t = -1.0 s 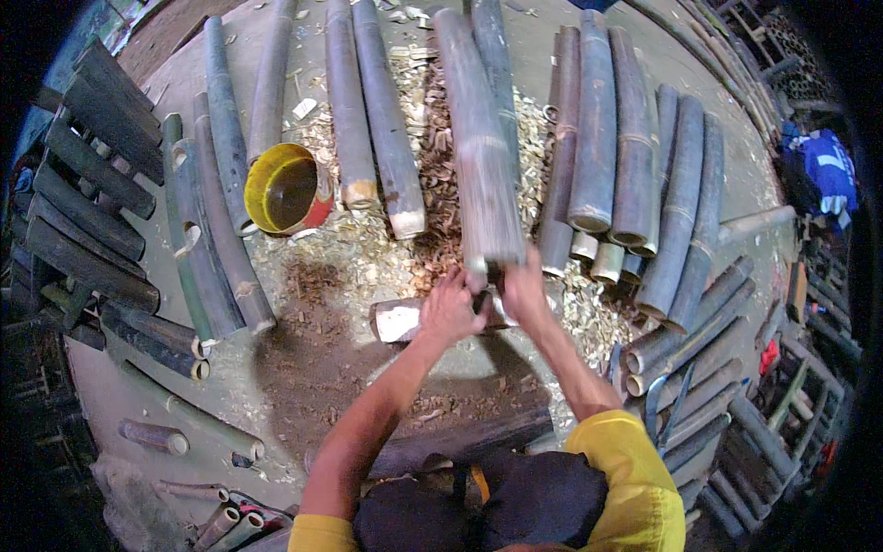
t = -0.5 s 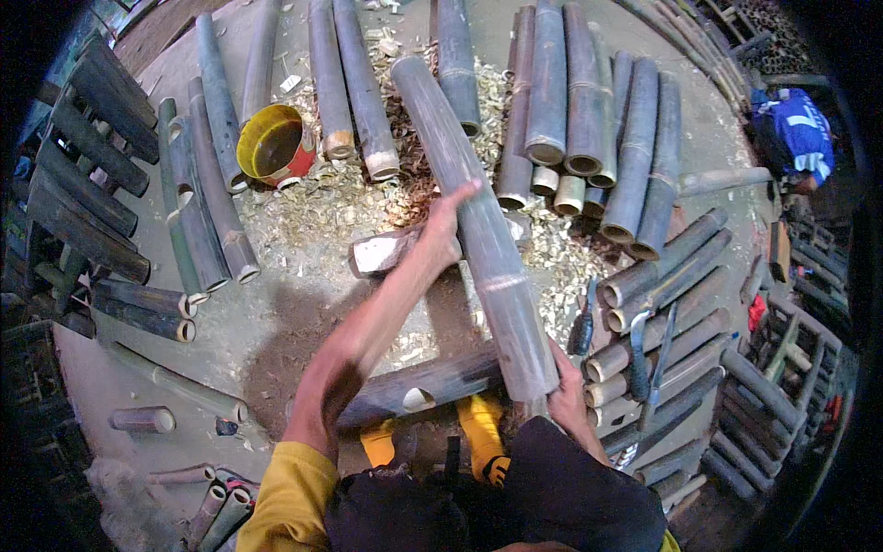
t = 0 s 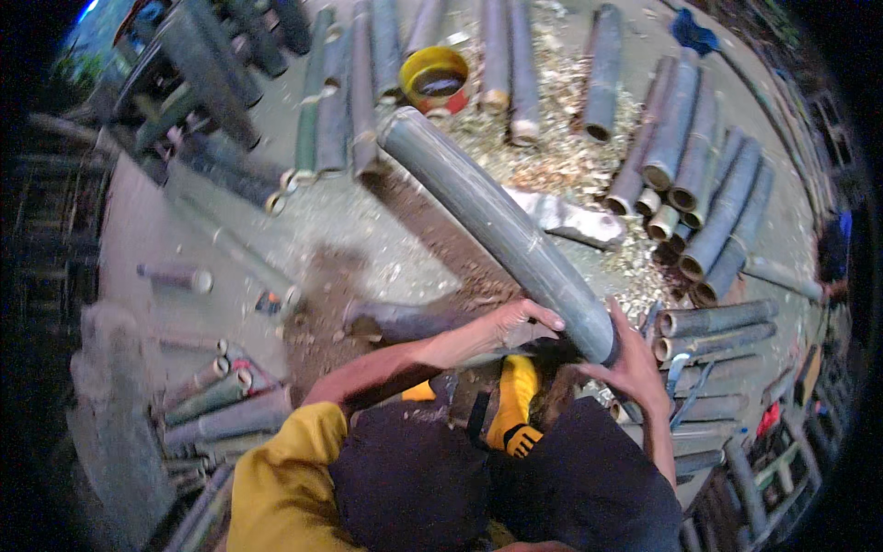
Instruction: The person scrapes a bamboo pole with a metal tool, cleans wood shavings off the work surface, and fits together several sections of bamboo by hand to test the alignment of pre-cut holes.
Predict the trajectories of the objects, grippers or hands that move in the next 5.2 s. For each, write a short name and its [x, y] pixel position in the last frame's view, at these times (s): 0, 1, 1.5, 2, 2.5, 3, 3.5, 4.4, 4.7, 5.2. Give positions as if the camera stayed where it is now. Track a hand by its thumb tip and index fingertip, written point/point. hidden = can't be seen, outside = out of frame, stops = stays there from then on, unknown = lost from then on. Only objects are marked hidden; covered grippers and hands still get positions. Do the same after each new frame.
purplish-gray bamboo pole: [499, 228] [480, 283] [478, 282] [478, 285] [509, 284] [515, 290] [506, 270] [631, 136] [636, 99] [636, 99]
left hand: [547, 321]/[564, 312] [366, 303]/[353, 291] [366, 292]/[353, 279] [363, 293]/[354, 278] [362, 283]/[355, 268] [351, 278]/[347, 267] [330, 232]/[332, 215] [396, 271]/[396, 246] [381, 276]/[381, 257] [379, 291]/[378, 274]
right hand: [591, 370]/[621, 303] [576, 316]/[565, 270] [582, 313]/[566, 269] [587, 311]/[570, 271] [606, 313]/[617, 282] [613, 331]/[618, 299] [622, 337]/[633, 293] [611, 191]/[617, 200] [588, 118]/[602, 100] [585, 113]/[584, 96]

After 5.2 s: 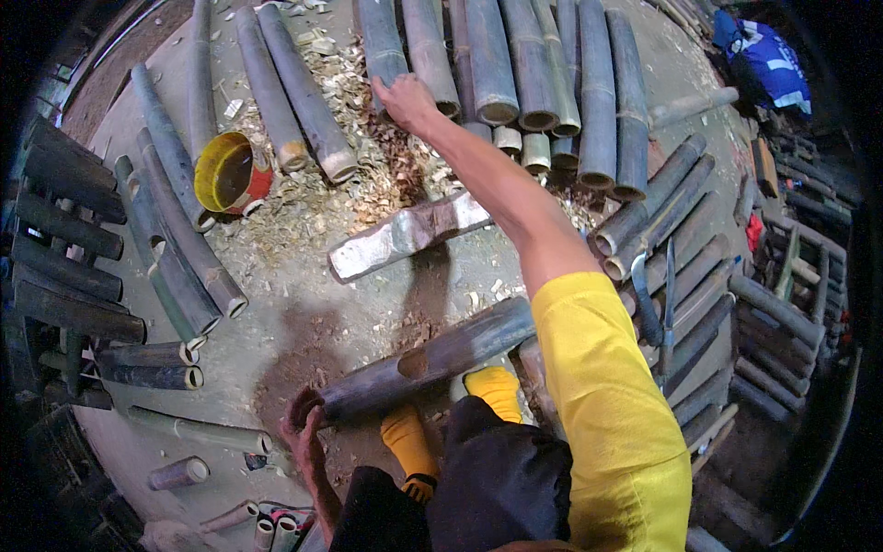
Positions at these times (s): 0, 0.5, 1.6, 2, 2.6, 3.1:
blue-gray bamboo pole: [381, 41] [377, 207] [362, 307] [353, 335] [404, 308] [395, 304]
left hand: [314, 410]/[304, 392] [336, 355]/[344, 332] [227, 345]/[247, 310] [251, 385]/[255, 377] [274, 397]/[262, 385] [267, 370]/[264, 363]
right hand: [389, 98]/[378, 82] [404, 340]/[395, 278] [515, 371]/[476, 306] [471, 295]/[441, 266] [554, 293]/[568, 268] [566, 251]/[567, 236]

